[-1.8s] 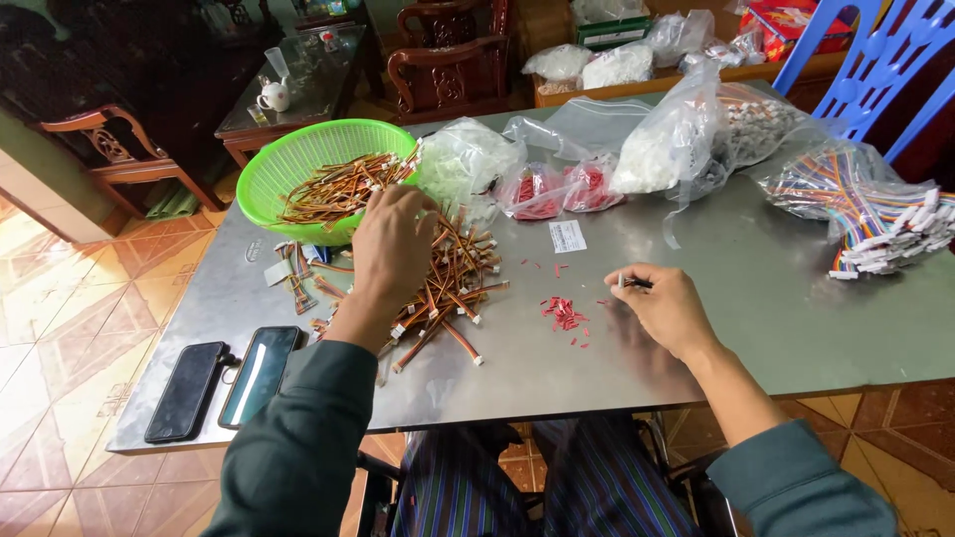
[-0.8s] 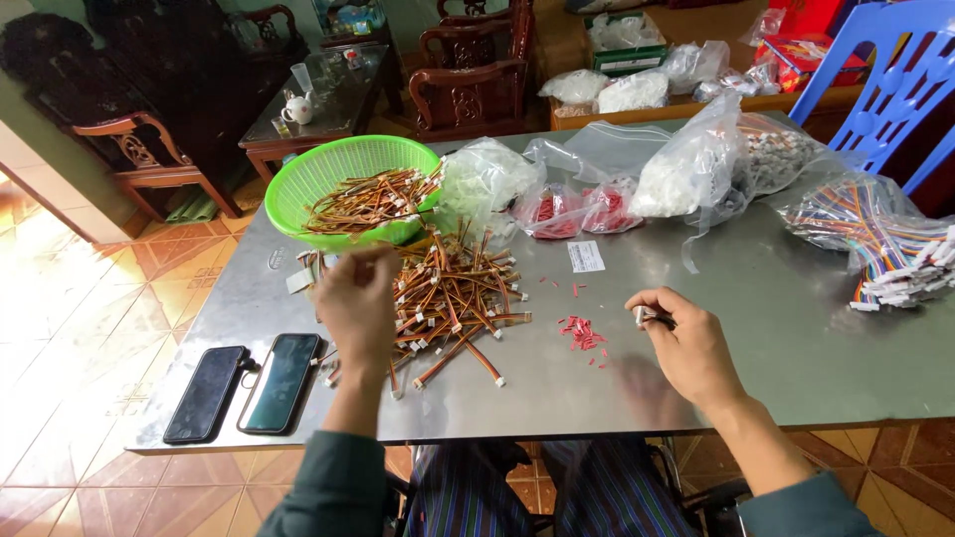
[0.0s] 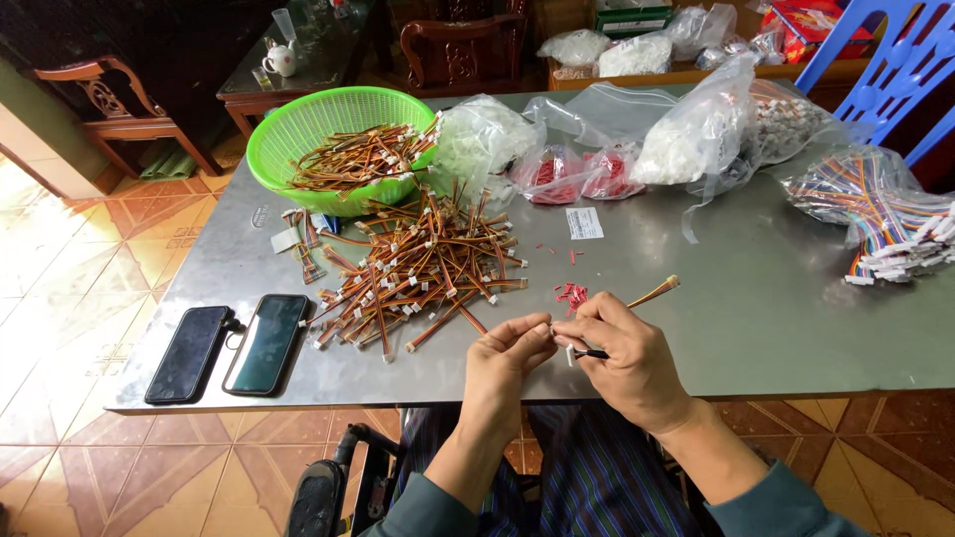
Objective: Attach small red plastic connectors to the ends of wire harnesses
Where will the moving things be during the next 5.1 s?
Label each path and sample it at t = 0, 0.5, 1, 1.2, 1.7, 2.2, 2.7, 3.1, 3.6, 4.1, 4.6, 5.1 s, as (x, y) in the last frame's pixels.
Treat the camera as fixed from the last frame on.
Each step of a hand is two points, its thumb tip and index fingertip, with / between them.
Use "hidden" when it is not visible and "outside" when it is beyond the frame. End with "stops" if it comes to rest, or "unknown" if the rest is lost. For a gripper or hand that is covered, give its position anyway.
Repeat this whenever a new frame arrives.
white connector tool with short black wires: (583, 354) (583, 341) (625, 318) (638, 310) (668, 293) (623, 297) (604, 315) (616, 300) (621, 298) (626, 298) (565, 347) (571, 346)
orange wire harness with white ends: (615, 309) (601, 320) (610, 332) (611, 328) (663, 318) (722, 308) stops
orange wire harness with white ends: hidden hidden hidden hidden hidden hidden hidden (448, 216) (393, 211) (406, 170) (595, 309) (586, 322)
left hand: (550, 326)/(547, 317) (553, 327)/(554, 320) (565, 335)/(563, 327) (568, 334)/(566, 325) (489, 309)/(517, 284) (488, 273)/(505, 274) (454, 204)/(457, 205) (434, 195)/(438, 192) (368, 174)/(372, 161) (368, 138)/(371, 128) (521, 314)/(520, 305) (539, 326)/(541, 320)
right hand: (561, 330)/(553, 332) (554, 355)/(549, 320) (577, 338)/(600, 362) (574, 341)/(593, 361) (651, 307)/(673, 277) (608, 306)/(601, 297) (600, 315)/(603, 312) (615, 305)/(604, 298) (621, 306)/(607, 296) (627, 303)/(614, 286) (551, 327)/(538, 318) (551, 337)/(545, 325)

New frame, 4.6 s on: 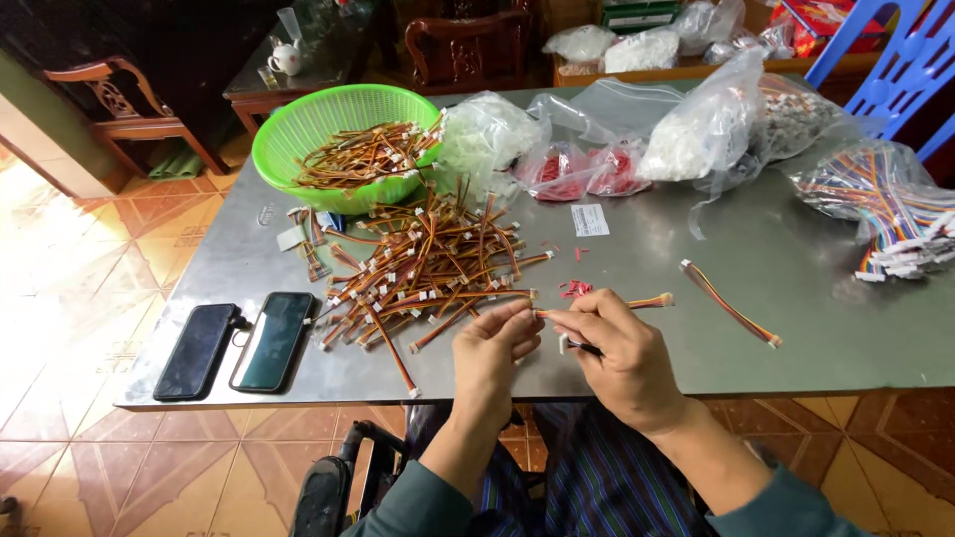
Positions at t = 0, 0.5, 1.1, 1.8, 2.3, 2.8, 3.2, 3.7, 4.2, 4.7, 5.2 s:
white connector tool with short black wires: (575, 346) (581, 345) (570, 331) (616, 294) (668, 291) (617, 261) (591, 261) (596, 249) (594, 252) (609, 241) (665, 255)
orange wire harness with white ends: (604, 307) (594, 321) (608, 324) hidden hidden (717, 301) stops
left hand: (530, 313)/(529, 304) (548, 325)/(550, 319) (556, 330)/(554, 321) (456, 301)/(449, 273) (308, 308)/(291, 287) (309, 311)/(290, 286) (312, 311)/(288, 284) (482, 265)/(488, 253) (547, 260)/(547, 253) (513, 177)/(526, 173) (415, 188)/(420, 178)
right hand: (561, 326)/(548, 316) (560, 336)/(554, 324) (574, 333)/(591, 350) (622, 310)/(639, 312) (646, 301)/(659, 290) (604, 271)/(599, 259) (596, 265)/(593, 258) (596, 260)/(592, 250) (596, 261)/(585, 248) (613, 246)/(608, 234) (644, 260)/(638, 247)

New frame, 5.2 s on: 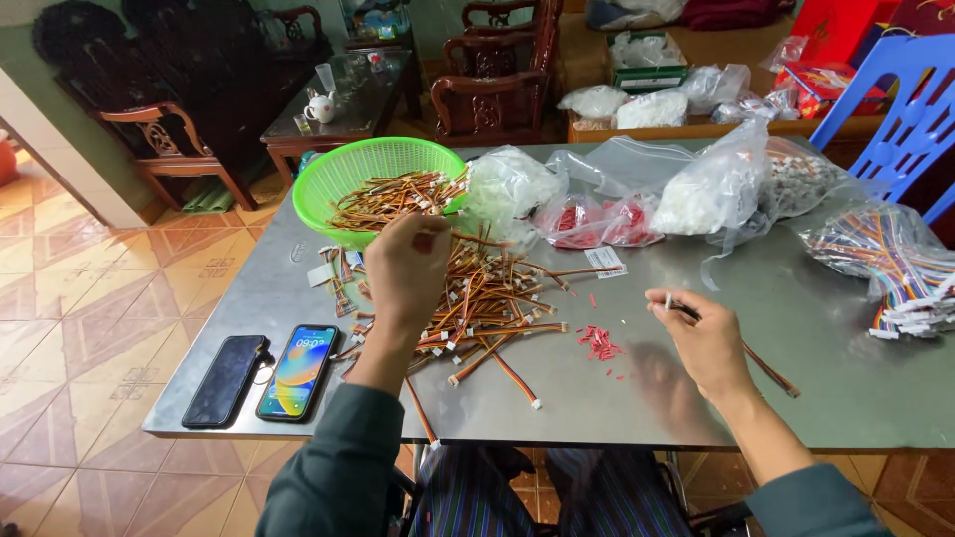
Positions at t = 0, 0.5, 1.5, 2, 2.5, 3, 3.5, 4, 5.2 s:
white connector tool with short black wires: (676, 304) (590, 384) (577, 378) (599, 374) (674, 342) (637, 372) (649, 358) (717, 328) (590, 389)
orange wire harness with white ends: (489, 243) (625, 349) (606, 365) (681, 360) (774, 354) stops
orange wire harness with white ends: (416, 398) (416, 398) (416, 398) (416, 398) (404, 390) (469, 369) (537, 347) (570, 320) (615, 360)
left hand: (443, 235)/(448, 226) (550, 354)/(550, 341) (569, 374)/(566, 365) (575, 410)/(575, 382) (444, 434)/(445, 412) (398, 319)/(419, 317) (493, 301)/(495, 305) (510, 319)/(506, 312) (563, 366)/(563, 357)
right hand: (655, 308)/(649, 296) (576, 359)/(563, 353) (582, 380)/(599, 397) (612, 389)/(624, 388) (661, 352)/(655, 343) (625, 382)/(618, 378) (651, 354)/(636, 349) (689, 322)/(688, 309) (563, 383)/(555, 360)

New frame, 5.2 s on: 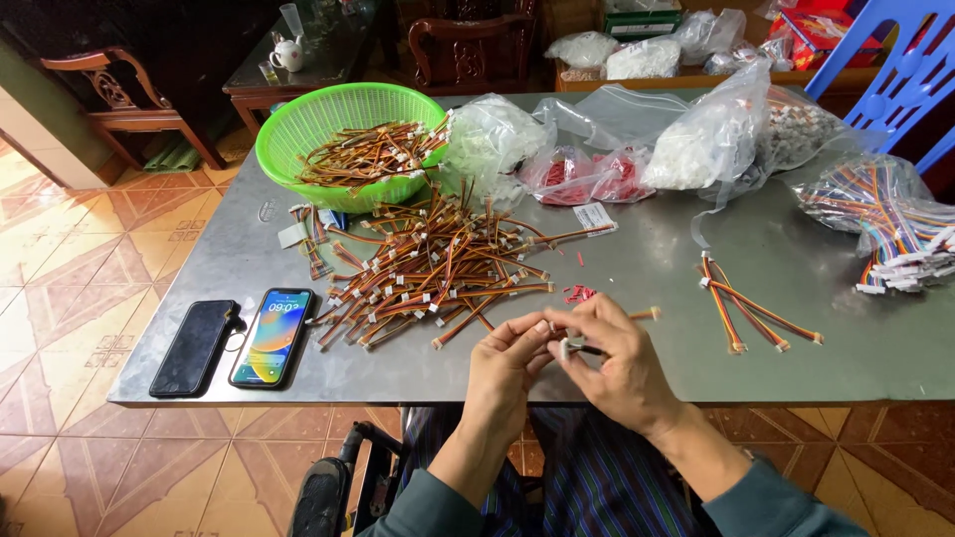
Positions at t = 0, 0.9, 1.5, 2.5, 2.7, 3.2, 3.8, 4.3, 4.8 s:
white connector tool with short black wires: (576, 348) (607, 295) (626, 305) (584, 334) (578, 335) (574, 338) (562, 335) (685, 279) (608, 320)
orange wire harness with white ends: (603, 318) (670, 305) (717, 296) stops
orange wire harness with white ends: hidden hidden hidden (601, 302) (621, 301) (591, 316) (602, 328) (658, 312) (718, 293)
left hand: (549, 325)/(548, 316) (515, 327)/(511, 302) (426, 268)/(429, 261) (536, 306)/(536, 296) (546, 313)/(545, 303) (543, 321)/(541, 316) (555, 333)/(551, 325) (454, 301)/(464, 284) (453, 278)/(456, 271)
right hand: (549, 342)/(541, 319) (620, 311)/(640, 312) (611, 315)/(608, 309) (571, 318)/(557, 302) (569, 319)/(556, 308) (553, 331)/(546, 321) (564, 336)/(582, 354) (671, 292)/(686, 287) (597, 331)/(596, 329)

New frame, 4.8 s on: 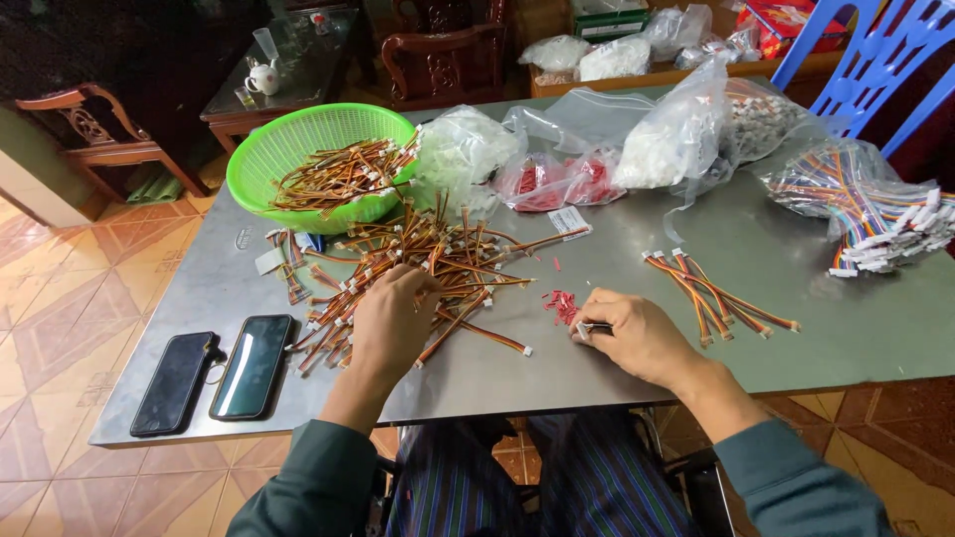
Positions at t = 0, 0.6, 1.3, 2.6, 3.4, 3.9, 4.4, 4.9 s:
white connector tool with short black wires: (589, 328) (581, 338) (585, 336) (556, 354) (572, 329) (580, 316) (671, 284) (561, 322)
orange wire harness with white ends: (470, 285) (515, 244) (539, 274) (578, 328) (582, 331) (573, 320) (634, 308) (697, 296)
left hand: (433, 297)/(435, 289) (462, 261)/(455, 253) (487, 290)/(480, 278) (531, 334)/(535, 325) (544, 338)/(541, 328) (534, 331)/(533, 321) (527, 355)/(531, 358) (511, 306)/(516, 304)
right hand: (580, 340)/(579, 338) (583, 336)/(587, 329) (589, 343)/(582, 333) (540, 342)/(528, 328) (553, 342)/(576, 361) (575, 325)/(577, 316) (645, 300)/(661, 267) (564, 323)/(565, 322)

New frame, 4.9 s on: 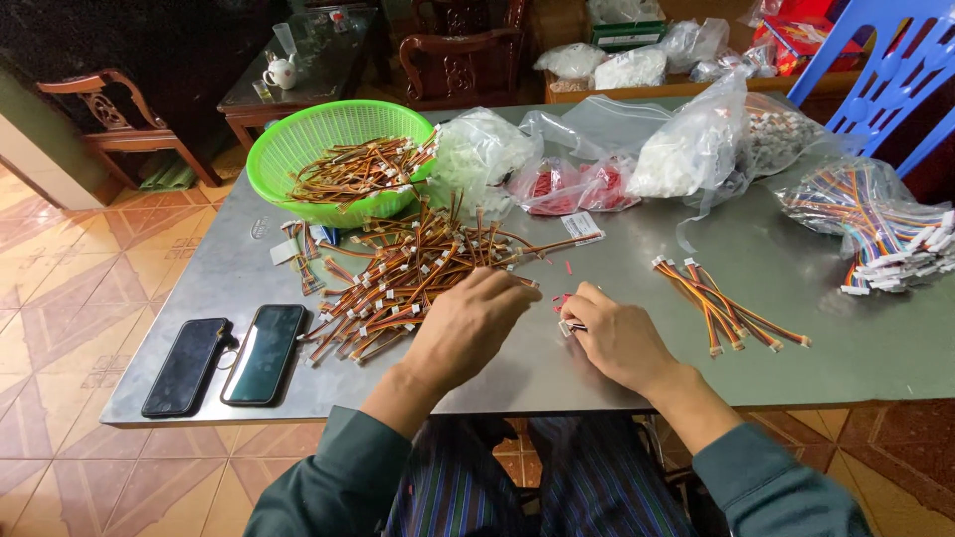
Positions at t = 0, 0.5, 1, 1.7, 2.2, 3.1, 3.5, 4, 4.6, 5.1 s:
white connector tool with short black wires: (571, 327) (608, 311) (570, 350) (565, 335) (561, 327) (616, 336) (611, 335) (609, 343) (589, 356) (575, 354)
orange wire harness with white ends: hidden (526, 254) (602, 304) (605, 319) (599, 308) (700, 297) stops
orange wire harness with white ends: hidden hidden hidden hidden hidden hidden (513, 241) (542, 262) (577, 309) (607, 310)
left hand: (526, 306)/(530, 305) (470, 258)/(471, 249) (536, 333)/(535, 321) (545, 338)/(541, 328) (545, 334)/(543, 326) (476, 280)/(480, 272) (488, 268)/(487, 260) (486, 295)/(481, 283) (516, 327)/(513, 316) (546, 337)/(544, 327)
right hand: (574, 327)/(576, 326) (607, 314)/(584, 296) (561, 333)/(548, 325) (564, 338)/(581, 355) (553, 340)/(566, 341) (615, 343)/(616, 338) (614, 342)/(614, 335) (607, 343)/(613, 342) (576, 338)/(563, 337) (565, 343)/(553, 337)

